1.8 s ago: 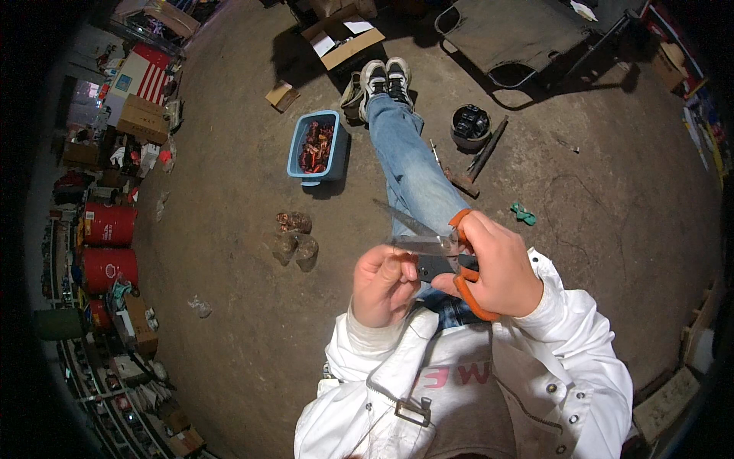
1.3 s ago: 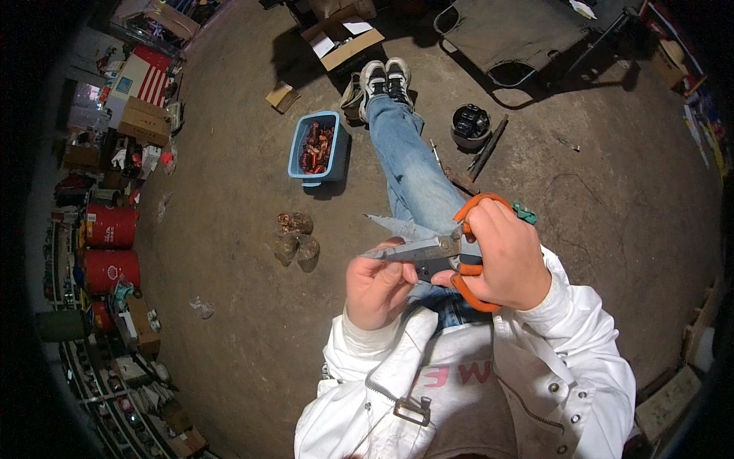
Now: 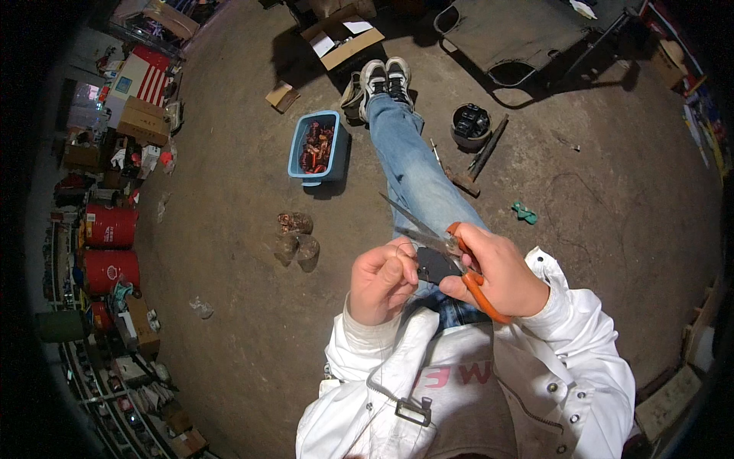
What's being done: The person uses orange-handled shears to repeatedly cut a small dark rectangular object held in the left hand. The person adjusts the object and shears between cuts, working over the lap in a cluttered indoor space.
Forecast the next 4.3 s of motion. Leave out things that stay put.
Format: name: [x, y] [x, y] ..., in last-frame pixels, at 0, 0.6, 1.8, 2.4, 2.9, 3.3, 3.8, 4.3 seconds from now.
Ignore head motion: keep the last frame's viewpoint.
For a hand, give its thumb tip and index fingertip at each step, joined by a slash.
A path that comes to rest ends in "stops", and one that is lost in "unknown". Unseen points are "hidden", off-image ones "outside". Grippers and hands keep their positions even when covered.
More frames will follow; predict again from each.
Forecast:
orange-handled shears: [451, 249] [447, 252] [439, 251] [440, 251] [440, 251] [440, 252] [450, 252] [450, 264]
thin copper wire: [406, 256] [405, 269] [394, 274] [396, 271] [397, 270] [400, 268] [406, 264] [400, 270]
left hand: [391, 260]/[412, 271] [385, 257]/[403, 256] [384, 257]/[403, 268] [383, 261]/[404, 258] [381, 262]/[402, 258] [378, 260]/[401, 276] [382, 258]/[394, 283] [394, 271]/[397, 285]
right hand: [440, 287]/[456, 252] [432, 286]/[463, 234] [426, 279]/[457, 239] [426, 280]/[455, 236] [428, 279]/[457, 236] [427, 283]/[457, 247] [442, 288]/[460, 287] [443, 299]/[465, 241]

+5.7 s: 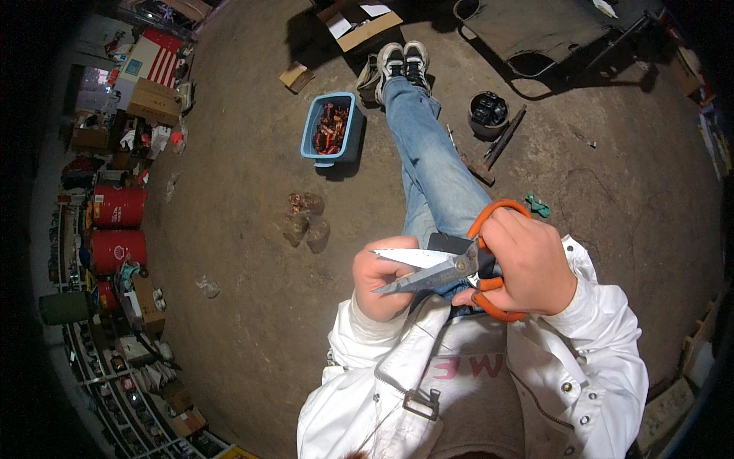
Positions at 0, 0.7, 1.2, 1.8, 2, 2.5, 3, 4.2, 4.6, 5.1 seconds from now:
orange-handled shears: [463, 264] [466, 258] [467, 255] [468, 253] [467, 253] [466, 252] [464, 252] [480, 204] [497, 194] [487, 257]
thin copper wire: [411, 275] [414, 266] [413, 262] [414, 258] [413, 259] [413, 260] [411, 257] [439, 257] [442, 259] [422, 270]
left hand: [422, 276]/[401, 286] [416, 271]/[421, 263] [407, 265]/[420, 264] [409, 261]/[418, 258] [408, 257]/[415, 259] [412, 263]/[419, 259] [407, 260]/[421, 256] [435, 262]/[431, 269] [432, 266]/[442, 272] [413, 277]/[423, 277]
right hand: [458, 300]/[481, 237] [458, 294]/[486, 232] [460, 294]/[488, 230] [461, 290]/[488, 226] [461, 289]/[488, 226] [461, 286]/[488, 225] [459, 283]/[487, 225] [452, 264]/[472, 245] [460, 259]/[478, 249] [478, 295]/[495, 232]

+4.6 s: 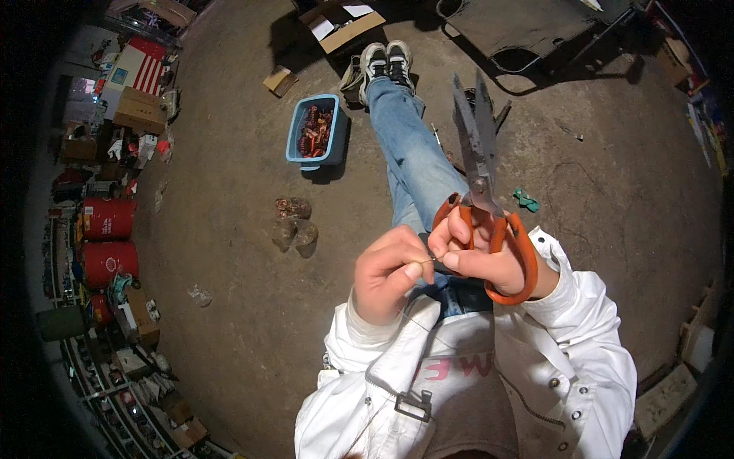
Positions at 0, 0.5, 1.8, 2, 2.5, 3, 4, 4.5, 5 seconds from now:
orange-handled shears: [482, 193] [474, 257] [469, 266] [467, 265] [449, 270] [456, 260] [455, 263] [455, 263] [449, 265]
thin copper wire: [428, 260] [409, 273] [411, 279] [410, 277] [399, 275] [393, 266] [398, 272] [396, 271] [397, 287]
left hand: [419, 268]/[429, 273] [399, 280]/[410, 279] [409, 284]/[416, 276] [406, 284]/[414, 274] [388, 282]/[404, 280] [381, 276]/[398, 277] [397, 279]/[404, 272] [398, 282]/[404, 270] [393, 287]/[404, 274]
right hand: [446, 260]/[464, 250] [467, 296]/[481, 231] [465, 299]/[490, 232] [463, 299]/[483, 233] [446, 310]/[467, 249] [446, 305]/[463, 266] [452, 297]/[474, 238] stops

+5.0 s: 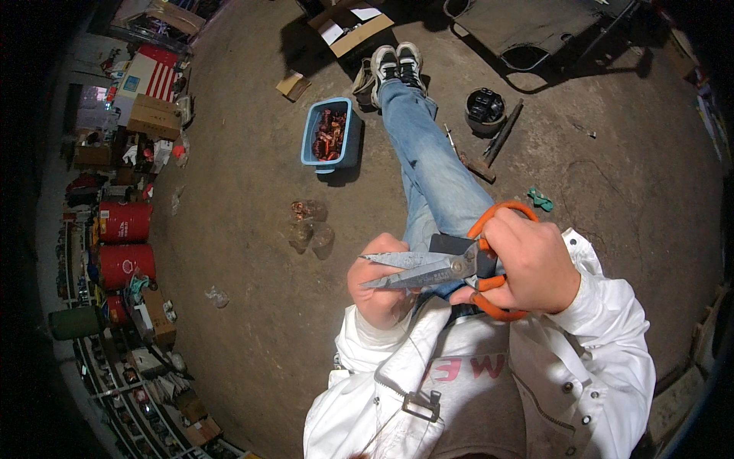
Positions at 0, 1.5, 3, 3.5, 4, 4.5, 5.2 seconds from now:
orange-handled shears: [459, 266] [472, 271] [491, 213] [483, 203] [503, 175] [512, 195] [526, 181]
thin copper wire: [407, 288] [401, 280] [412, 268] [430, 255] [449, 242] [452, 250] [457, 256]
left hand: [402, 287]/[414, 275] [390, 285]/[407, 284] [390, 266]/[403, 288] [422, 264]/[437, 269] [430, 253]/[445, 243] [438, 256]/[445, 244] [440, 264]/[441, 245]
right hand: [460, 299]/[481, 239] [465, 308]/[489, 252] [454, 266]/[470, 255] [448, 256]/[463, 245] [470, 235]/[493, 225] [470, 252]/[494, 237] [476, 252]/[497, 236]

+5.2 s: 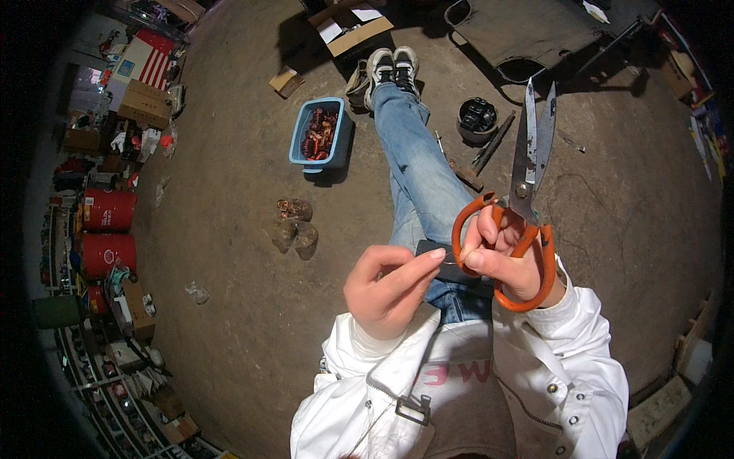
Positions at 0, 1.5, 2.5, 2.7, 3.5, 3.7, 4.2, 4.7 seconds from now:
orange-handled shears: [522, 193] [488, 206] [498, 210] [497, 202] [494, 234] [484, 244] [468, 252] [463, 252]
thin copper wire: [450, 263] [436, 260] [438, 250] [438, 249] [410, 250] [407, 252] [408, 261] [401, 255]
left hand: [431, 270]/[435, 251] [415, 253]/[429, 257] [434, 258]/[434, 251] [435, 258]/[434, 246] [411, 251]/[411, 251] [408, 250]/[406, 252] [406, 254]/[403, 251] [397, 259]/[388, 250]
right hand: [469, 259]/[490, 245] [448, 255]/[463, 253] [450, 251]/[476, 240] [453, 247]/[478, 242] [467, 273]/[504, 225] [468, 272]/[504, 229] [455, 276]/[489, 228] [454, 275]/[490, 229]

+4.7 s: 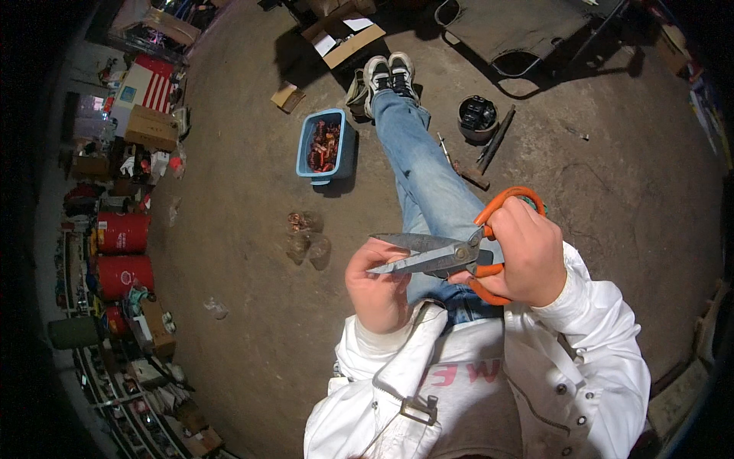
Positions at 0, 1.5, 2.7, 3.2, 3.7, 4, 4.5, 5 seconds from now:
orange-handled shears: [463, 252] [456, 250] [463, 248] [464, 250] [476, 226] [474, 203] [512, 173] [522, 172]
thin copper wire: [403, 259] [405, 264] [399, 261] [398, 262] [409, 252] [427, 250] [442, 228] [443, 230]
left hand: [398, 264]/[390, 256] [399, 265]/[396, 235] [409, 265]/[400, 258] [408, 268]/[399, 259] [413, 257]/[406, 252] [425, 259]/[421, 249] [423, 262]/[421, 250] [410, 259]/[413, 254]
right hand: [456, 276]/[489, 227] [451, 280]/[479, 229] [455, 273]/[497, 228] [465, 270]/[494, 228] [459, 258]/[479, 250] [445, 251]/[468, 238] [464, 221]/[488, 216] [470, 219]/[490, 214]

